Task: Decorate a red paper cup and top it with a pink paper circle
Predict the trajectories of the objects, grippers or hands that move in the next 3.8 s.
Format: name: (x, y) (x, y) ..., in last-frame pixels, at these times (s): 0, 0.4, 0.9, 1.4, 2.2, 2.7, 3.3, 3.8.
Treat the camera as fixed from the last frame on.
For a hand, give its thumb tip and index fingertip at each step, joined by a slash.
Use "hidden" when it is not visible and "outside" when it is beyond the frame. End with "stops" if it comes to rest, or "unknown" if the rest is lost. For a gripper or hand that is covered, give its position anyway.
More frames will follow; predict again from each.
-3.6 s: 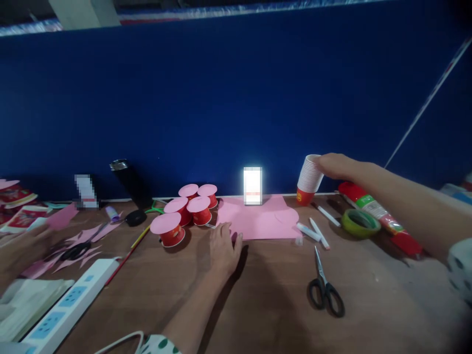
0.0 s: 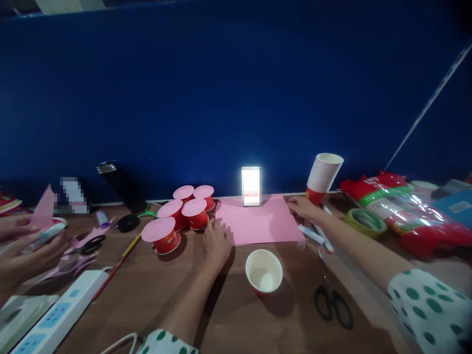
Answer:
pink paper sheets: (259, 221) (259, 221) (259, 220) (260, 219) (259, 219) (259, 220) (261, 220) (270, 218)
left hand: (226, 227)/(222, 219) (227, 227)/(222, 219) (226, 226)/(222, 219) (226, 226)/(221, 219) (227, 227)/(222, 219) (227, 227)/(222, 219) (234, 230)/(230, 224) (244, 229)/(238, 221)
right hand: (287, 199)/(288, 197) (285, 194)/(285, 195) (287, 194)/(287, 196) (278, 206)/(279, 209) (280, 202)/(280, 204) (281, 202)/(281, 202) (284, 206)/(286, 205) (293, 204)/(295, 206)

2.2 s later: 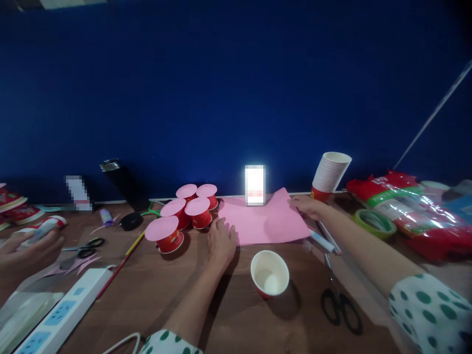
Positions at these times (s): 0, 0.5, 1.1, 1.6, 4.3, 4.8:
pink paper sheets: (264, 219) (263, 220) (266, 219) (275, 218) (285, 216) (285, 216)
left hand: (231, 226)/(226, 218) (231, 226)/(226, 218) (238, 229)/(233, 223) (248, 228)/(242, 220) (253, 231)/(247, 221) (252, 233)/(248, 222)
right hand: (284, 202)/(284, 203) (285, 201)/(286, 202) (288, 206)/(290, 204) (298, 204)/(300, 206) unknown

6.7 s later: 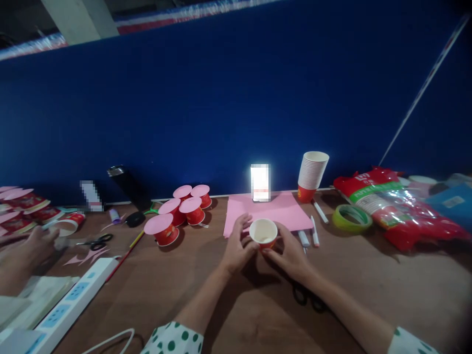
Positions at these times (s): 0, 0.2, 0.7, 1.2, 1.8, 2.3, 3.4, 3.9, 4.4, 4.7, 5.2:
red paper cup: (263, 236) (259, 236) (259, 231) (264, 241) (266, 245) (243, 231) (267, 249) stops
white glue stick: (303, 238) (303, 238) (303, 238) (303, 238) (303, 238) (303, 238) (303, 238) (330, 223) (323, 242) (319, 254) (319, 250)
left hand: (255, 239)/(249, 216) (261, 241)/(251, 218) (261, 244)/(247, 216) (266, 252)/(260, 225) (269, 253)/(264, 227) (233, 223)/(243, 221) (268, 256)/(264, 231) (268, 257)/(264, 232) (267, 259)/(264, 233) (268, 260)/(267, 236) (269, 259)/(267, 235)
right hand: (264, 247)/(266, 224) (263, 254)/(266, 225) (271, 241)/(274, 225) (269, 247)/(270, 228) (272, 242)/(270, 231) (295, 221)/(289, 217) (318, 233)/(324, 232) (331, 227)/(336, 226) unknown

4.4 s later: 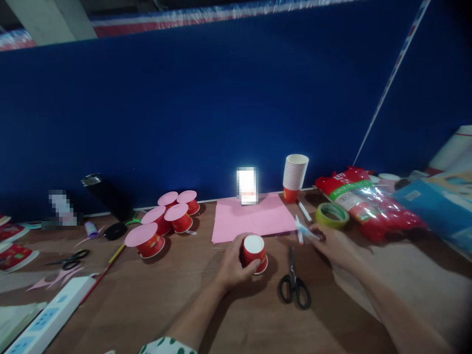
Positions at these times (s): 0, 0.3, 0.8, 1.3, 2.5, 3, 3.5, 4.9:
red paper cup: (254, 254) (255, 254) (255, 254) (255, 254) (242, 244) (241, 246) (250, 254) (248, 242)
white glue stick: (307, 241) (304, 252) (304, 248) (304, 248) (304, 248) (304, 248) (304, 248) (324, 223)
left hand: (255, 261)/(252, 236) (257, 262)/(255, 239) (257, 262)/(255, 238) (257, 262)/(255, 238) (236, 237)/(238, 229) (235, 237)/(239, 231) (250, 248)/(249, 234) (250, 253)/(236, 228)

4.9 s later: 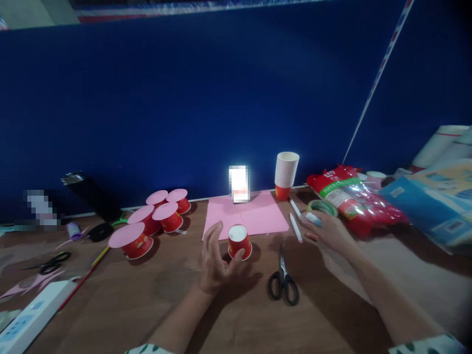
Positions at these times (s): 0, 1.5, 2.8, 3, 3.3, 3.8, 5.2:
white glue stick: (313, 219) (273, 258) (276, 253) (276, 254) (275, 255) (274, 256) (305, 221)
left hand: (240, 251)/(225, 226) (264, 267)/(260, 256) (262, 256)/(255, 254) (261, 256)/(255, 254) (262, 258)/(255, 254) (261, 258)/(256, 255) (268, 274)/(269, 264)
right hand: (302, 218)/(300, 220) (258, 268)/(257, 259) (271, 256)/(270, 250) (272, 257)/(269, 251) (273, 258)/(267, 252) (272, 261)/(266, 257) (309, 226)/(305, 221)

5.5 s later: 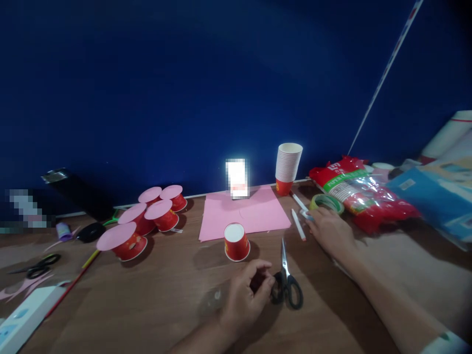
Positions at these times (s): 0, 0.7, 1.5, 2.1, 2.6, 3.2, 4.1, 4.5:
left hand: (269, 277)/(272, 267) (244, 246)/(218, 226) (244, 247)/(227, 232) stops
right hand: (309, 219)/(308, 215) (297, 228)/(297, 226) (290, 224)/(289, 221) (260, 217)/(261, 219) (263, 216)/(264, 218) (258, 224)/(259, 217) (255, 221)/(258, 217) (287, 235)/(285, 237)

